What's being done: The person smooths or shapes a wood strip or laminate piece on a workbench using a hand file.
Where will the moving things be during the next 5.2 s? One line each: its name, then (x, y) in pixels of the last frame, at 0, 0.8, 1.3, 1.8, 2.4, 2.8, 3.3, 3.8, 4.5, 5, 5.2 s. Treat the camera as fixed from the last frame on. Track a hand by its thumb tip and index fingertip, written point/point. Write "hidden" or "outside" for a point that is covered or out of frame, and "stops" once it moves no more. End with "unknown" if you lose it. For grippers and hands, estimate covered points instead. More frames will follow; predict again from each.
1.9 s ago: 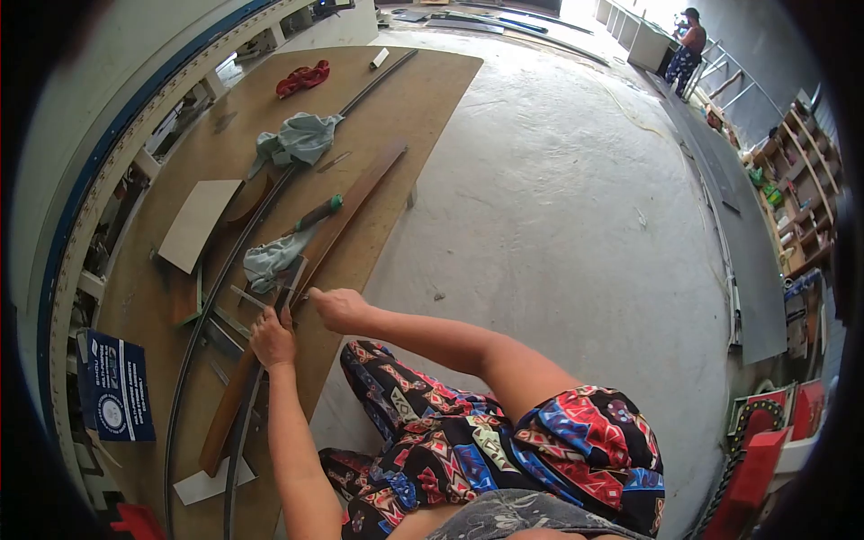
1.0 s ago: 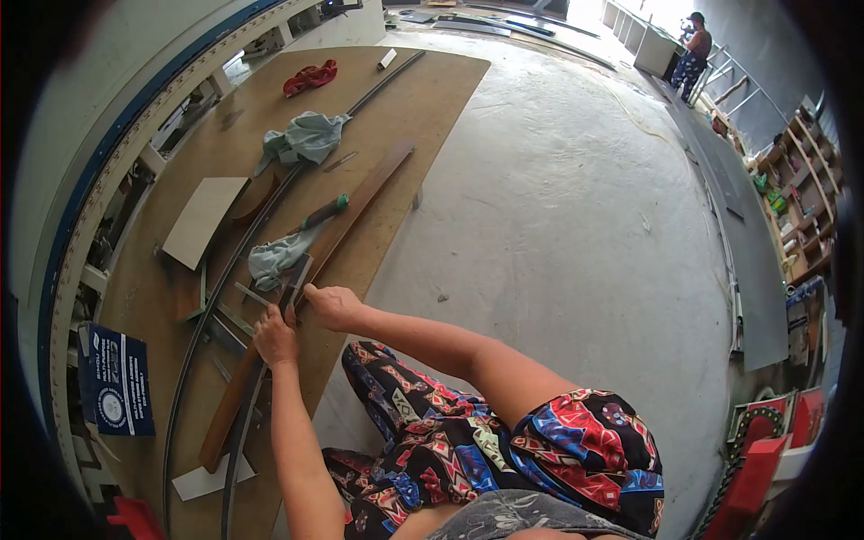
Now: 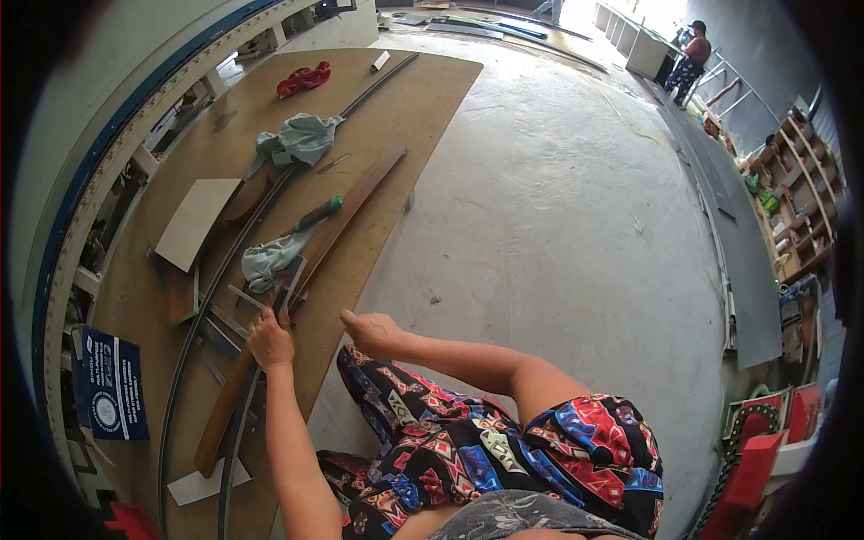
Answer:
long thin metal hand file: (313, 302) (322, 303) (285, 287) (287, 291) (313, 302) (274, 280) (277, 285) (316, 302) (308, 300) (271, 281) (299, 293)
right hand: (353, 334)/(350, 322) (361, 335)/(357, 324) (314, 312)/(313, 300) (323, 313)/(321, 302) (350, 327)/(351, 317) (316, 311)/(318, 301) (317, 311)/(322, 303) (364, 338)/(363, 329) (359, 336)/(360, 327) (310, 306)/(310, 296) (348, 328)/(350, 320)

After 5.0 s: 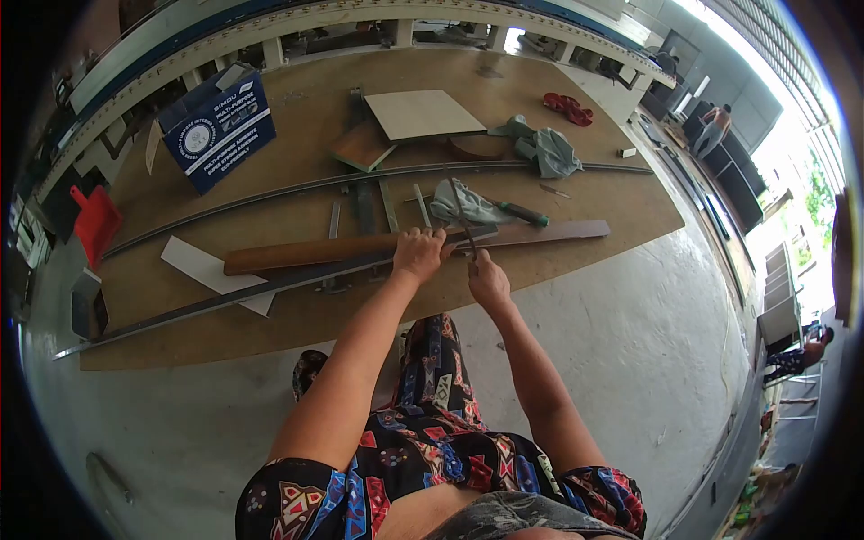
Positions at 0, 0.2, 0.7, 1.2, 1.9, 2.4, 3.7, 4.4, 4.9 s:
long thin metal hand file: (464, 220) (473, 249) (462, 219) (474, 253) (476, 264) (469, 233) (460, 215) (467, 227) (477, 265)
right hand: (472, 265)/(478, 260) (480, 307)/(485, 303) (473, 263)/(478, 260) (482, 308)/(488, 300) (483, 317)/(488, 309) (477, 287)/(483, 282) (473, 263)/(479, 259) (477, 276)/(484, 272) (485, 322)/(490, 313)

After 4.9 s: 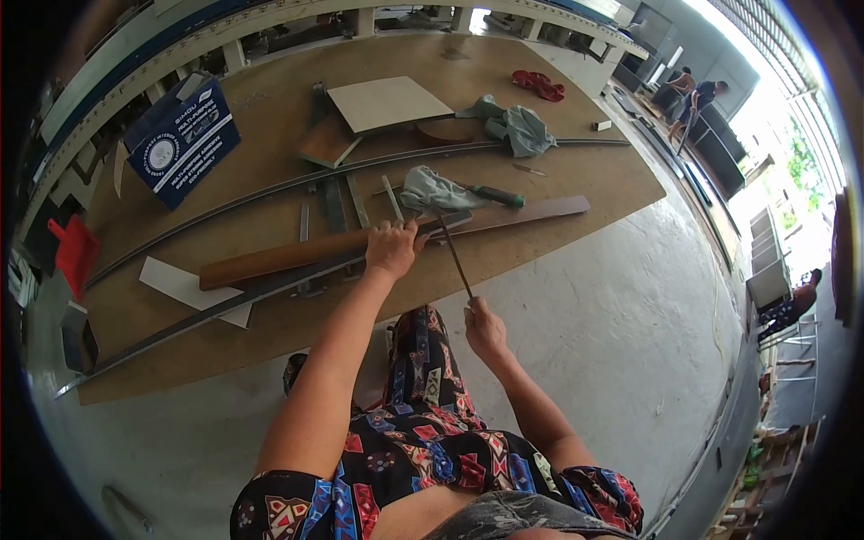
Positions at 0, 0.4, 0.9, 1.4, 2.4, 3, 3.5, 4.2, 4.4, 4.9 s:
long thin metal hand file: (454, 254) (436, 207) (444, 225) (453, 250) (435, 208) (441, 214) (454, 251) (451, 248) (443, 222) (452, 253)
right hand: (467, 312)/(472, 302) (448, 254)/(456, 249) (457, 271)/(465, 267) (464, 304)/(471, 300) (449, 254)/(457, 250) (453, 260)/(460, 256) (466, 305)/(473, 301) (463, 301)/(470, 298) (454, 266)/(462, 261) (465, 309)/(470, 303)

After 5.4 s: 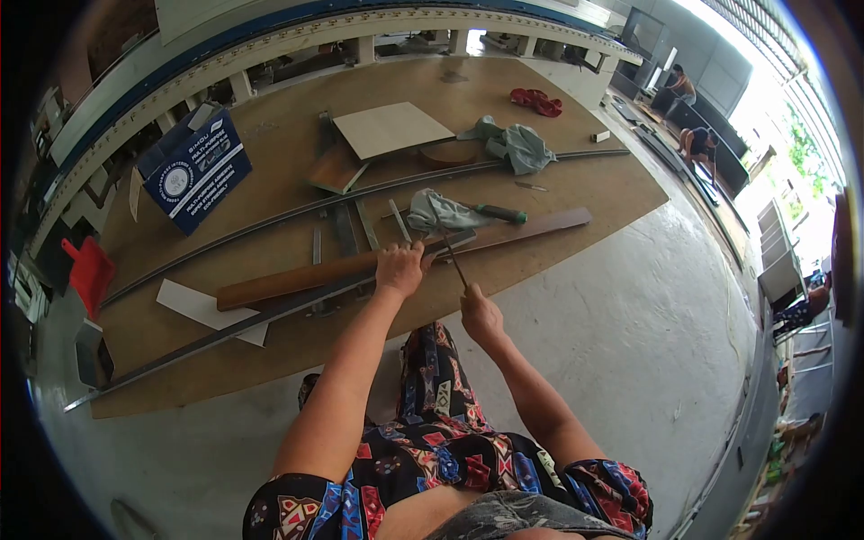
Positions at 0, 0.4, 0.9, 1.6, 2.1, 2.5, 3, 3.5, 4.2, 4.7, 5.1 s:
long thin metal hand file: (448, 247) (444, 236) (458, 270) (456, 272) (448, 249) (446, 241) (455, 267) (449, 248) (446, 240) (439, 229) (458, 269)
right hand: (463, 300)/(469, 295) (459, 282)/(466, 278) (471, 321)/(476, 314) (468, 322)/(475, 316) (458, 294)/(465, 289) (457, 281)/(465, 278) (467, 318)/(474, 317) (460, 296)/(468, 292) (457, 285)/(465, 286) (452, 267)/(460, 266) (470, 314)/(475, 314)

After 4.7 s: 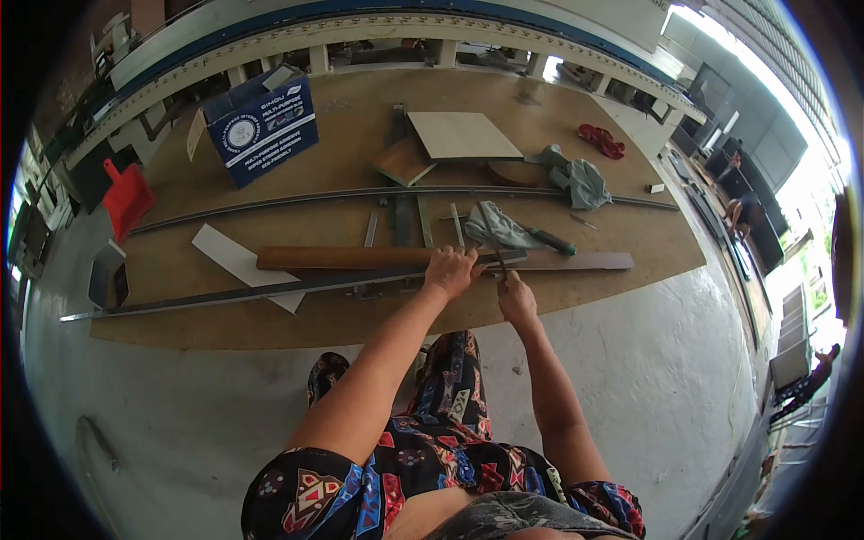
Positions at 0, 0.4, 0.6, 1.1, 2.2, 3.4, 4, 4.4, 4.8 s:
long thin metal hand file: (495, 243) (505, 285) (499, 256) (504, 284) (497, 245) (498, 252) (502, 274) (500, 260) (497, 254)
right hand: (500, 282)/(506, 282) (506, 330)/(511, 331) (505, 302)/(510, 303) (505, 332)/(512, 332) (499, 289)/(506, 292) (502, 297)/(510, 298) (504, 322)/(511, 322) (502, 311)/(508, 313) (503, 293)/(509, 293)

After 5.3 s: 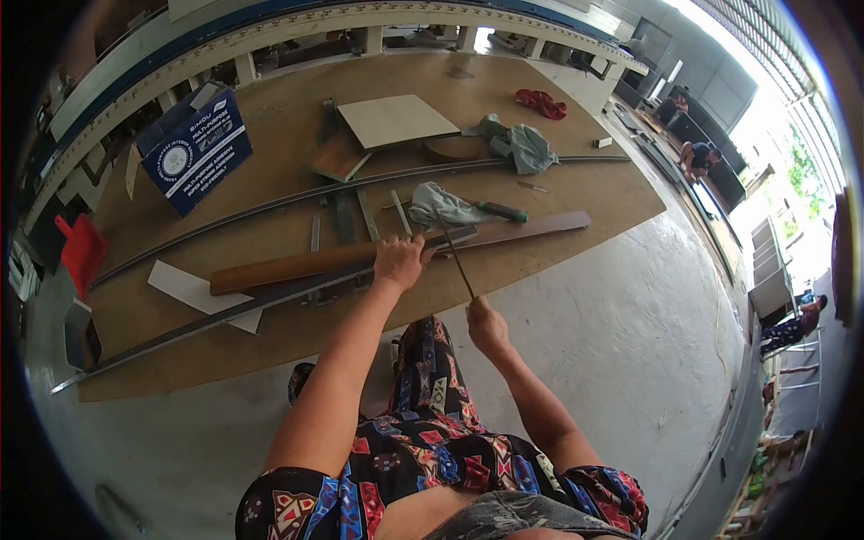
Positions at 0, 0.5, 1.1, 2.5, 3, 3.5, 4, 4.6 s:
long thin metal hand file: (456, 259) (446, 230) (440, 219) (440, 218) (444, 231) (458, 260) (451, 243) (441, 220)
right hand: (467, 308)/(475, 307) (458, 281)/(465, 280) (450, 260)/(458, 257) (451, 261)/(460, 261) (457, 270)/(465, 268) (468, 309)/(476, 307) (462, 290)/(469, 290) (452, 264)/(459, 264)

